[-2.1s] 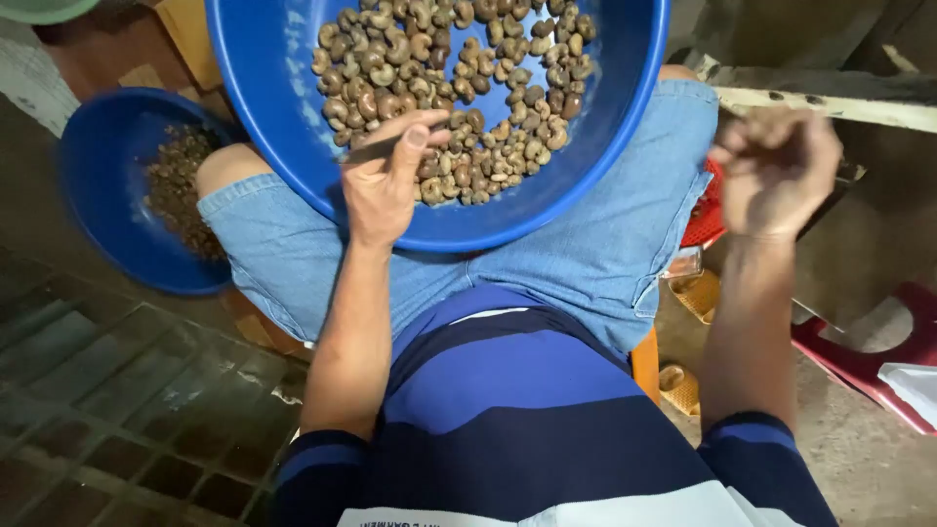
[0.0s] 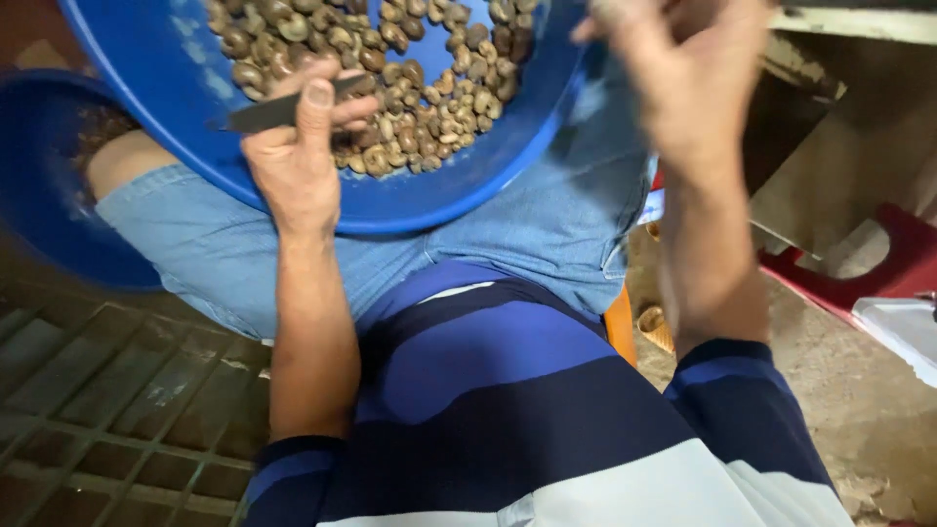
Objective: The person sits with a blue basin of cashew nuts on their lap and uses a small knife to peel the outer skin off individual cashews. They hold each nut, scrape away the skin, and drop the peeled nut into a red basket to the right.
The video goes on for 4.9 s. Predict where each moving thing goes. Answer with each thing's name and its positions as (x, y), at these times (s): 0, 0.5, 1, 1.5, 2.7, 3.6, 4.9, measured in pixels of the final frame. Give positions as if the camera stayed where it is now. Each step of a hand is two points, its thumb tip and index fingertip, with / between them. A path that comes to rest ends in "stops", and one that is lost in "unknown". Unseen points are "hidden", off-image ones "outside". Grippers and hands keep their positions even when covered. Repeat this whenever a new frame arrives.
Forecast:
small knife: (286, 110) (306, 140) (311, 149) (309, 147) (303, 145) (307, 155) (305, 154)
cashew nut: hidden (411, 82) (394, 104) (398, 111) (395, 107) (398, 114) (392, 109)
left hand: (323, 90)/(334, 67) (350, 131)/(364, 109) (361, 137)/(373, 116) (353, 125)/(366, 107) (354, 127)/(368, 113) (350, 146)/(372, 120) (349, 144)/(374, 117)
right hand: (550, 4)/outside (412, 109)/(405, 56) (393, 134)/(389, 83) (393, 128)/(386, 83) (399, 128)/(390, 80) (397, 132)/(399, 93) (388, 131)/(407, 111)

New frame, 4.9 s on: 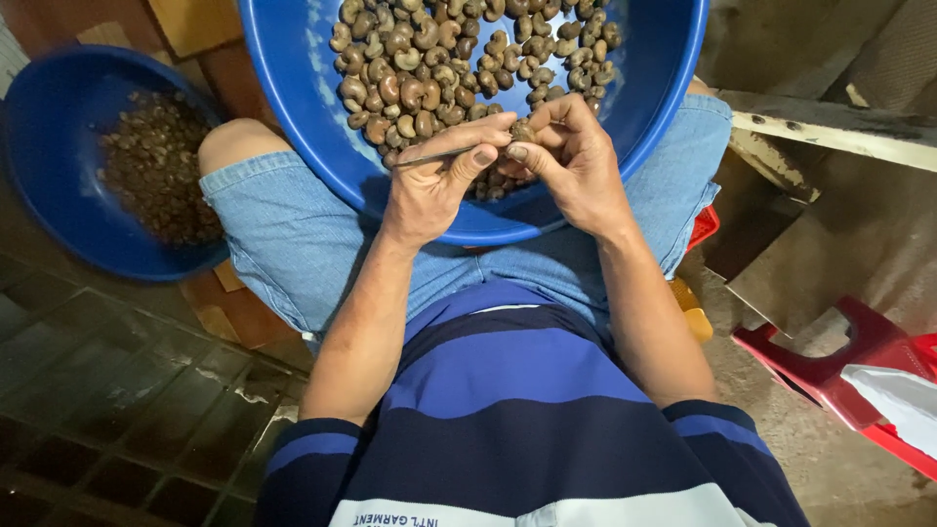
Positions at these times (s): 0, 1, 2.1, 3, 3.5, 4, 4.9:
small knife: (444, 155) (453, 156) (443, 147) (398, 64) (353, 54) (349, 46) (466, 114)
left hand: (490, 152)/(507, 135) (497, 154)/(511, 139) (488, 139)/(502, 124) (435, 65)/(466, 41) (400, 48)/(432, 28) (379, 50)/(404, 7) (522, 119)/(536, 109)
right hand: (514, 149)/(532, 136) (506, 158)/(526, 114) (515, 146)/(538, 119) (736, 161)/(759, 139) (508, 85)/(499, 42) (506, 73)/(500, 64) (520, 140)/(543, 100)

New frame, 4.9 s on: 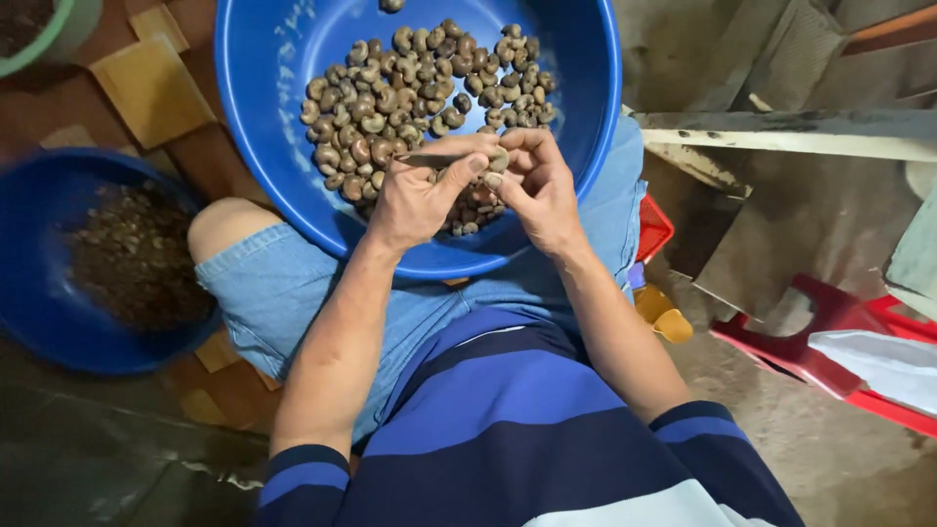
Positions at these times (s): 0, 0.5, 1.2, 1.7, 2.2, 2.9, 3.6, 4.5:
small knife: (441, 160) (447, 160) (454, 170) (440, 158) (449, 163) (435, 161) (441, 166) (410, 146)
left hand: (490, 157)/(500, 147) (490, 156)/(500, 147) (496, 168)/(499, 158) (487, 153)/(492, 148) (489, 159)/(495, 151) (478, 153)/(488, 146) (485, 158)/(492, 148) (441, 134)/(455, 119)
right hand: (488, 176)/(503, 140) (496, 176)/(504, 140) (492, 168)/(506, 142) (502, 169)/(508, 142) (494, 168)/(510, 149) (487, 174)/(496, 153) (506, 164)/(480, 155) (645, 131)/(628, 118)

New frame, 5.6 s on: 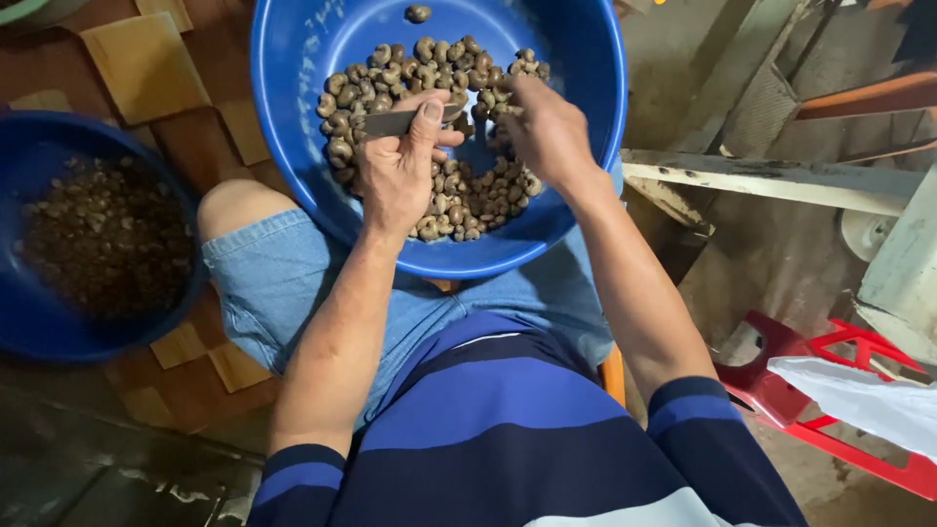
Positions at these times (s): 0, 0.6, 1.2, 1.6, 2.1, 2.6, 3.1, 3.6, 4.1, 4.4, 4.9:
small knife: (407, 122) (415, 128) (422, 128) (426, 125) (466, 148) (468, 150) (470, 150) (476, 155) (474, 161) (478, 162) (464, 155)
cashew nut: hidden hidden hidden (499, 105) (512, 152) (512, 141) (516, 146) (516, 147) (517, 155) stops
left hand: (433, 114)/(448, 98) (442, 119)/(456, 106) (447, 118)/(462, 110) (454, 117)/(470, 110) (497, 140)/(512, 133) (500, 142)/(511, 134) (504, 142)/(516, 136) (512, 148)/(524, 141) (510, 152)/(522, 147) (512, 149)/(525, 141) (505, 146)/(516, 140)
right hand: (506, 116)/(507, 95) (490, 111)/(487, 94) (488, 112)/(490, 99) (507, 98)/(501, 100) (529, 140)/(519, 135) (517, 152)/(520, 126) (517, 155)/(514, 129) (515, 163)/(515, 132) (508, 166)/(510, 134) (510, 165)/(506, 136) (519, 162)/(506, 139)

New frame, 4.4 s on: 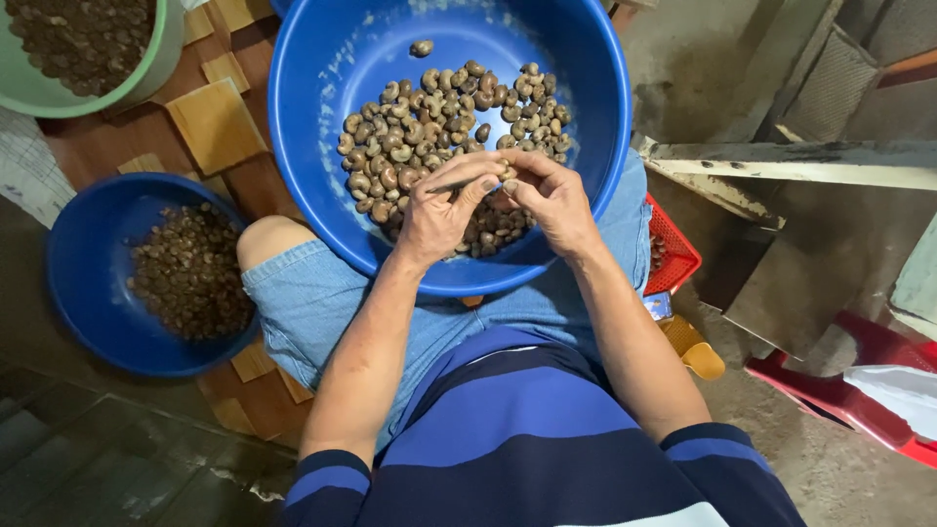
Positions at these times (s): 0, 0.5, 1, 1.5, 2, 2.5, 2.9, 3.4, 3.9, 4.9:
small knife: (460, 184) (447, 179) (453, 177) (453, 178) (459, 181) (452, 176) (454, 183) (402, 146) (350, 120) (374, 124)
cashew nut: (507, 173) (503, 173) (506, 171) (499, 171) (508, 165) (507, 170) (507, 174) (710, 179) hidden hidden
left hand: (491, 169)/(504, 159) (485, 167)/(497, 159) (486, 165)/(499, 159) (481, 164)/(497, 157) (489, 167)/(503, 163) (483, 168)/(496, 163) (492, 170)/(504, 163) (432, 139)/(440, 128) (388, 105)/(388, 93) (389, 120)/(402, 101)
right hand: (501, 182)/(496, 154) (509, 178)/(496, 157) (500, 182)/(502, 153) (496, 185)/(502, 157) (505, 179)/(509, 150) (503, 186)/(507, 154) (498, 185)/(505, 157) (684, 188)/(709, 181) (661, 238)/(668, 238) (468, 137)/(475, 120)

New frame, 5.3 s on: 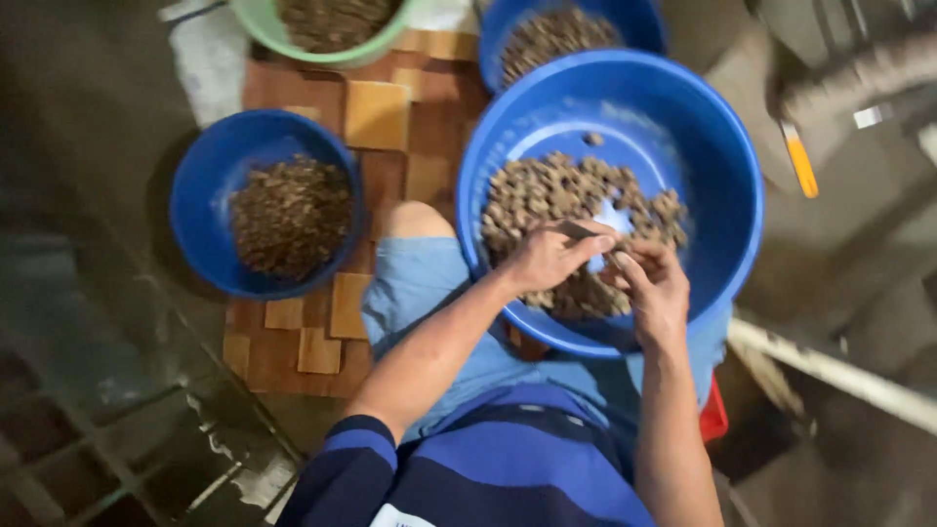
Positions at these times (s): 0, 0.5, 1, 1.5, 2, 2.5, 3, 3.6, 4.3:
small knife: (581, 233) (589, 254) (595, 257) stops
cashew nut: (618, 249) (628, 267) stops
left hand: (611, 236)/(617, 234) (623, 258)/(636, 255) stops
right hand: (619, 255)/(631, 244) (623, 276)/(635, 259) (623, 279)/(635, 263) (629, 278)/(634, 262) (633, 274)/(628, 254) (641, 273)/(622, 255) (643, 271)/(622, 258) (640, 270)/(627, 258) (618, 277)/(634, 259)

